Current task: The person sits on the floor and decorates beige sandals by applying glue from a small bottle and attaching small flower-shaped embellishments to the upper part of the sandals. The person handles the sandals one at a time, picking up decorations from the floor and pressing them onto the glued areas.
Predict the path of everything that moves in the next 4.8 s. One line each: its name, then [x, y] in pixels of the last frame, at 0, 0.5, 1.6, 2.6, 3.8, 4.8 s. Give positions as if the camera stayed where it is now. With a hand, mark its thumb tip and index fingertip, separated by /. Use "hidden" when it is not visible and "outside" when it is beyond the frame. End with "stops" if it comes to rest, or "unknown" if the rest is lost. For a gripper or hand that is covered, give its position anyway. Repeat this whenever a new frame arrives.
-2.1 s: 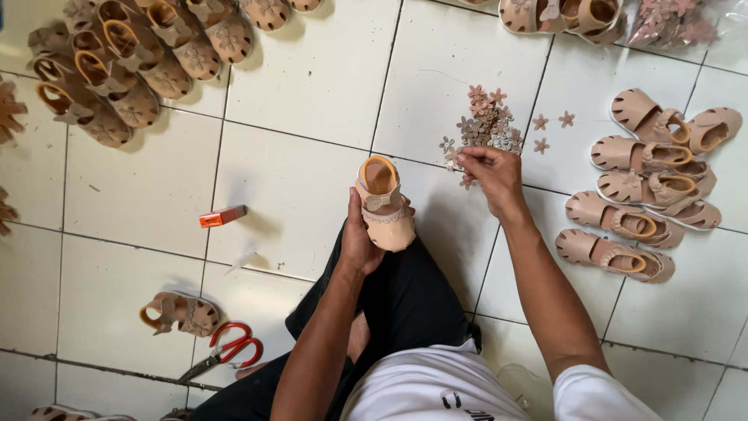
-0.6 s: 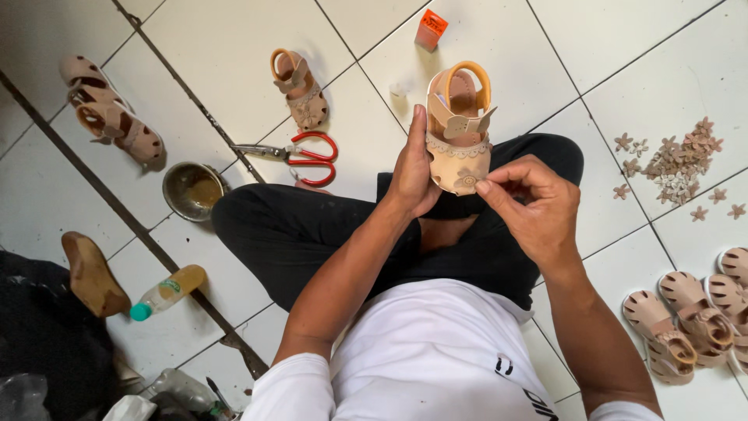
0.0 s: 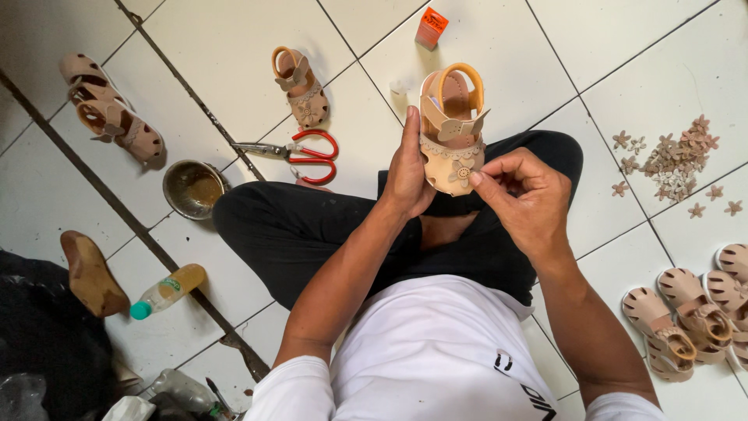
beige sandal: [452, 132] [453, 135] [453, 170] [430, 182] [366, 146] [393, 156]
small beige flower embellishment: [460, 174] [463, 173] [450, 203] [425, 209] [381, 171] hidden
left hand: [408, 112]/[455, 111] [411, 115]/[451, 114] [432, 133]/[457, 148] [413, 145]/[438, 157] [324, 139]/[370, 130] [359, 153]/[386, 141]
right hand: [473, 175]/[483, 175] [479, 172]/[488, 170] [455, 217]/[446, 198] [426, 217]/[425, 210] [381, 221]/[382, 179] [380, 198]/[403, 149]

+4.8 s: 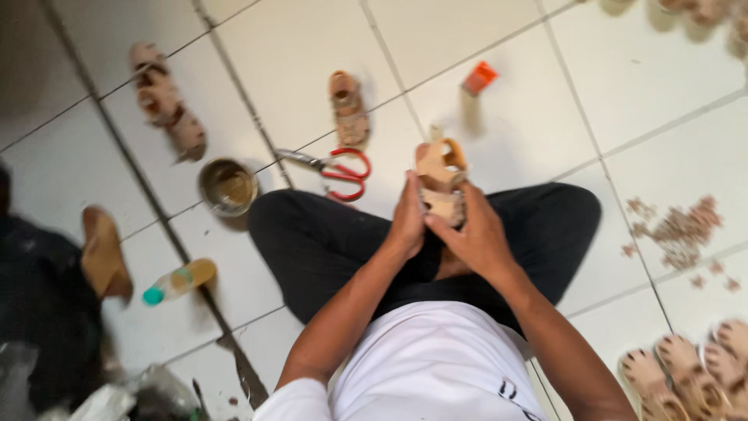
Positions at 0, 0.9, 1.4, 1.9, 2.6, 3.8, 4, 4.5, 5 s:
beige sandal: [442, 182] [449, 172] [452, 186] outside [529, 188] [425, 198] [414, 185] [399, 51] outside
beige sandal: [347, 109] [347, 109] [346, 101] [343, 117] [356, 127] [391, 140] [385, 125] outside outside
left hand: [408, 176]/[431, 169] [417, 168]/[428, 153] [377, 116]/[330, 97] [361, 132]/[337, 118] [339, 113]/[390, 95] [375, 150]/[422, 139] [360, 134]/[404, 126] [349, 82]/[321, 34] [360, 43]/outside
right hand: [429, 219]/[457, 178] [436, 206]/[469, 161] [448, 211]/[477, 174] outside [562, 232]/[602, 196] [433, 235]/[478, 178] [401, 194]/[419, 156] outside outside

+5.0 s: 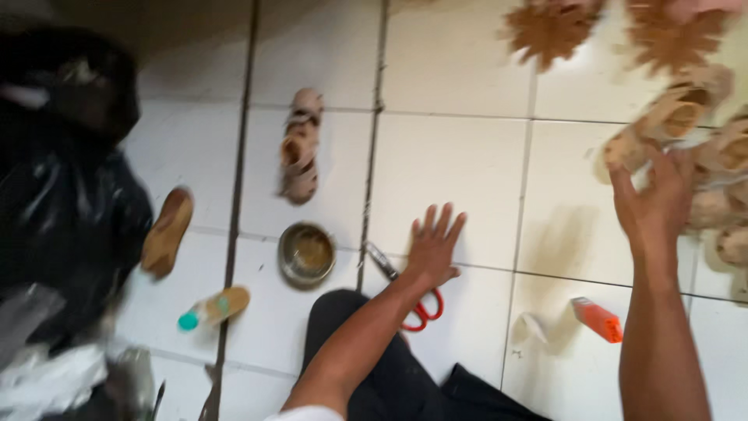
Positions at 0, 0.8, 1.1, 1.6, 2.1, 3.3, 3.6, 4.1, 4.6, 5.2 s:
beige sandal: [649, 138] [617, 171] stops
beige sandal: [699, 91] [666, 129] stops
beige sandal: [305, 115] [305, 115] [361, 156] [484, 364] outside outside outside outside [485, 398] outside
beige sandal: [299, 170] [303, 175] [334, 196] [417, 347] [445, 351] [439, 317] stops
small white glue bottle: [528, 326] [528, 326] [528, 326] [528, 326] [528, 326] [528, 326] [528, 326] [528, 326] [530, 352] outside
left hand: [457, 275]/[462, 215] [319, 181]/[290, 154] [340, 209]/[341, 187] outside/[440, 393] outside outside outside outside [509, 412]/outside outside
right hand: [610, 168]/[641, 151] outside outside outside/[531, 404] outside outside outside outside [548, 395]/[559, 389] outside

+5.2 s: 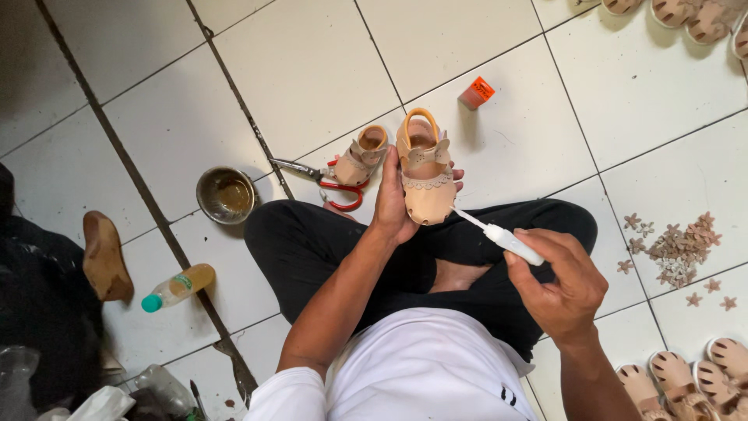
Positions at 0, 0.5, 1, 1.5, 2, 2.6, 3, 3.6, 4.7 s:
beige sandal: [425, 167] [413, 176] [415, 177] [413, 176] [413, 170] [412, 162] [403, 159] [568, 180] [576, 203]
small white glue bottle: [511, 242] [492, 246] [492, 247] [487, 245] [487, 244] [500, 236] [496, 127] stops
left hand: [389, 145]/[447, 150] [374, 156]/[428, 156] [376, 158]/[424, 154] [375, 156]/[421, 154] [374, 150]/[418, 147] [376, 142]/[425, 142] [387, 137]/[422, 132] [560, 145]/[590, 164] [559, 167]/[601, 198]
right hand: [510, 248]/[523, 231] [475, 257]/[483, 243] [469, 258]/[476, 244] [463, 255]/[469, 239] [463, 245]/[468, 228] [487, 231]/[496, 212] [513, 119]/[526, 113] [642, 186]/[656, 182] [658, 245]/[653, 235]

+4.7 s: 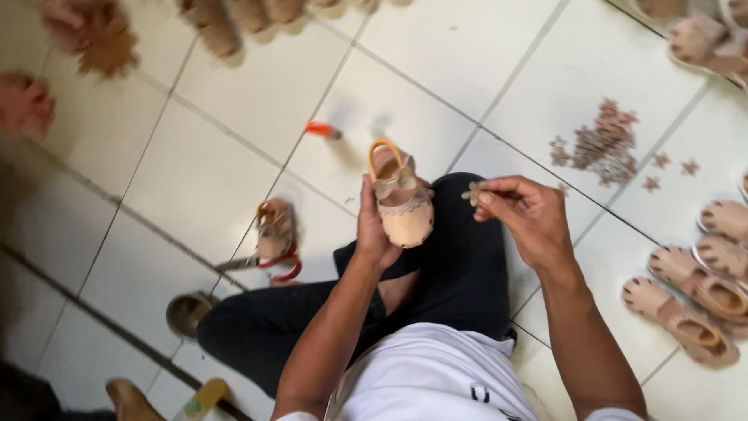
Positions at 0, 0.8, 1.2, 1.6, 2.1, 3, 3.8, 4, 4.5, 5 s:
beige sandal: [400, 194] [316, 249] [324, 246] [327, 252] [352, 280] [359, 287] [279, 230] [233, 191] stops
beige sandal: [276, 229] [276, 229] [276, 229] [276, 229] [276, 229] [276, 229] [268, 218] [267, 219] [305, 238] [300, 254]
small beige flower embellishment: [473, 193] [293, 311] [296, 311] [315, 303] [320, 346] [331, 349] hidden hidden hidden hidden
left hand: [364, 173]/[419, 177] [238, 270]/[286, 248] [245, 268]/[285, 240] [254, 266]/[301, 243] [291, 273]/[343, 267] [291, 287]/[345, 276] [237, 251]/[220, 235] [224, 244]/[208, 230] [188, 276]/[224, 246] [195, 282]/[235, 251]
right hand: [484, 195]/[480, 186] [300, 314]/[307, 311] [302, 312]/[309, 309] [304, 307]/[309, 293] [312, 354]/[322, 339] [339, 353]/[336, 348] [263, 284]/[250, 250] [247, 251]/[231, 217] [253, 312]/[254, 258] [251, 309]/[243, 280]

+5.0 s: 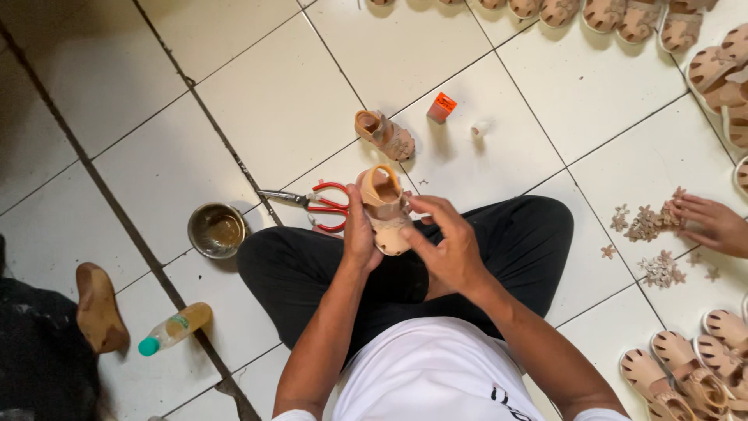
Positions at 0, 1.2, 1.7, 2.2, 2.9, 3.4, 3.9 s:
beige sandal: [387, 210] [382, 174] [379, 179] [381, 177] [380, 175] [382, 177] [361, 180]
small white glue bottle: [479, 129] [480, 229] [462, 233] [453, 230] [450, 231] [445, 230] [472, 192]
left hand: [347, 187]/[388, 176] [337, 165]/[388, 155] [334, 172]/[380, 161] [336, 169]/[380, 159] [336, 166]/[381, 157] [338, 167]/[385, 159] [320, 170]/[372, 166]
right hand: [412, 229]/[419, 200] [461, 234]/[465, 215] [442, 240]/[445, 226] [438, 235]/[436, 219] [434, 230]/[435, 216] [432, 231]/[436, 215] [464, 198]/[471, 179]

